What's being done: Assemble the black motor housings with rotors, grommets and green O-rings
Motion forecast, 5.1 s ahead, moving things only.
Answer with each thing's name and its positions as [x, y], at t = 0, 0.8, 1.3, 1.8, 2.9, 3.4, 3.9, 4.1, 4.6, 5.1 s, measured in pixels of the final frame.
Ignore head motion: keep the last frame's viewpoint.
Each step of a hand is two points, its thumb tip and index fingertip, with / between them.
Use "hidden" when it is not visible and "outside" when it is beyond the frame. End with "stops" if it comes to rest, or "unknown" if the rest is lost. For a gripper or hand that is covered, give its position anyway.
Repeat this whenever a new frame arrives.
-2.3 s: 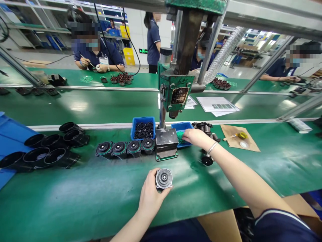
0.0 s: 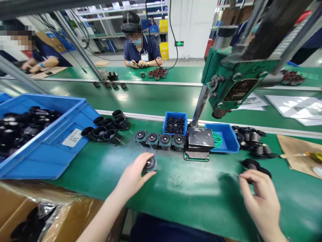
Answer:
black motor housing with rotor: [150, 163] [137, 147] stops
rotor with black end cap: [250, 175] [250, 175] [245, 176] [240, 176] [196, 174] [197, 171] [204, 165] [200, 171] [191, 173] [193, 172]
small black grommet: hidden hidden hidden hidden hidden hidden [180, 152] [179, 163] [181, 169] hidden
left hand: [154, 171]/[155, 156] [177, 193]/[182, 182] [190, 204]/[195, 189] [206, 205]/[205, 176] [196, 176]/[195, 173] [183, 127]/[183, 126] [181, 151]/[172, 156] [181, 163]/[181, 161] [181, 167]/[181, 168] [187, 174]/[185, 158]
right hand: [240, 178]/[241, 176] [260, 164]/[253, 157] [248, 166]/[247, 166] [225, 177]/[229, 169] [204, 181]/[203, 177] [204, 176]/[205, 173] [208, 170]/[212, 168] [207, 176]/[210, 173] [198, 183]/[194, 181] [198, 176]/[200, 172]

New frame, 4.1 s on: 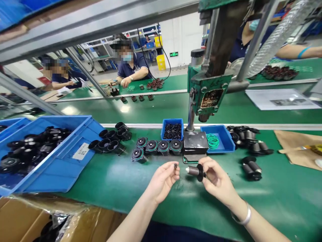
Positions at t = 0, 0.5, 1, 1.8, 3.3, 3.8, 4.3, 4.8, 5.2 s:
black motor housing: [116, 147] [116, 147] [116, 147] [108, 152] [164, 183] hidden hidden hidden [189, 184]
rotor with black end cap: [196, 172] [187, 174] [189, 174] [190, 174] [184, 188] hidden hidden hidden [191, 183]
left hand: [177, 166]/[178, 164] [177, 169]/[178, 170] [182, 176]/[181, 160] [111, 157]/[107, 162] [162, 180]/[166, 178] unknown
right hand: [202, 176]/[205, 173] [195, 183]/[189, 182] [194, 177]/[196, 173] [196, 173]/[196, 170] [189, 193]/[191, 188] unknown

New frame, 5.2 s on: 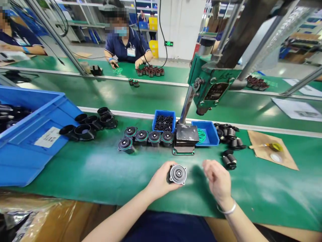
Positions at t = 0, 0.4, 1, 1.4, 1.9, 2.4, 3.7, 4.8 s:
black motor housing: [177, 175] [176, 175] [175, 175] [176, 175] [177, 175] [178, 175] [138, 149] [138, 149]
rotor with black end cap: [227, 162] [227, 162] [227, 162] [227, 162] [227, 162] [227, 162] [217, 165] [184, 175]
green O-ring: hidden hidden [200, 132] [180, 167] [178, 171] [179, 176] hidden hidden
left hand: [181, 186]/[178, 168] [180, 185]/[177, 168] [179, 183]/[178, 167] [179, 184]/[175, 161] [172, 175]/[176, 175] [171, 174]/[175, 176] [166, 173]/[169, 160] [180, 180]/[183, 173]
right hand: [210, 169]/[198, 170] [211, 144]/[208, 144] [201, 134]/[204, 134] [191, 168]/[190, 167] [185, 185]/[186, 177] [183, 186]/[183, 180] [217, 166]/[218, 162] [192, 171]/[186, 165]

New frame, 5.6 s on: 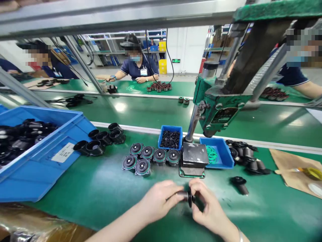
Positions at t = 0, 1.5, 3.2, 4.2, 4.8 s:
black motor housing: [95, 148] [95, 148] [107, 140] [171, 203] [176, 214]
rotor with black end cap: [186, 196] [196, 197] [198, 189] [210, 206] [193, 221]
left hand: [181, 191]/[185, 187] [186, 191]/[185, 185] [113, 145]/[112, 149] [174, 201]/[170, 194] [177, 209]/[175, 201]
right hand: [195, 203]/[194, 198] [203, 206]/[205, 203] [203, 195]/[205, 189] [214, 211]/[216, 200] [189, 225]/[194, 217]

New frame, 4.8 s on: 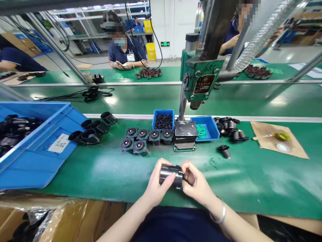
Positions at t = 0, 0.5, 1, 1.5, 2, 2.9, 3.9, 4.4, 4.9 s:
black motor housing: [171, 176] [176, 171] [180, 170] [183, 170] [184, 169] [185, 168] [153, 147] stops
rotor with black end cap: [184, 177] [184, 174] [184, 171] [184, 169] [185, 169] [185, 168] hidden hidden hidden
rotor with black end cap: [224, 151] [224, 151] [224, 151] [224, 151] [224, 151] [224, 151] [224, 151] [212, 153] [181, 162]
green O-ring: hidden hidden hidden hidden [203, 128] [185, 172] hidden hidden hidden
left hand: [171, 171]/[169, 167] [184, 180]/[183, 160] [187, 175]/[184, 162] [186, 178]/[182, 163] [188, 178]/[183, 163] [177, 170]/[180, 173] [152, 154]/[155, 141] [187, 180]/[188, 163] [179, 167]/[182, 162]
right hand: [181, 181]/[185, 175] [186, 173]/[181, 170] [164, 174]/[157, 156] [219, 144]/[216, 151] [206, 130]/[208, 133] [191, 179]/[190, 176] [195, 157]/[193, 150] [205, 156]/[207, 150] [187, 166]/[184, 157]

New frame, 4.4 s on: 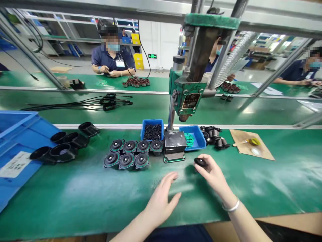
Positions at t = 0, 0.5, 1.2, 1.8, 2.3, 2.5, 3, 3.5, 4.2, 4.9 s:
rotor with black end cap: [201, 163] [172, 175] [173, 169] [174, 171] [175, 173] [177, 170] [185, 162] [185, 165] [184, 166] [183, 168]
left hand: [179, 194]/[180, 175] [171, 181]/[173, 175] [174, 171]/[174, 167] [163, 165]/[166, 164] [168, 169]/[169, 175] [165, 164]/[165, 168] [162, 160]/[165, 159] [185, 166]/[180, 156] unknown
right hand: [195, 166]/[197, 160] [179, 180]/[176, 170] [180, 175]/[178, 175] [180, 179]/[177, 182] [181, 182]/[177, 185] [182, 178]/[180, 181] [191, 166]/[190, 161] [191, 165]/[187, 162] [192, 168]/[187, 163] [187, 170]/[187, 164]

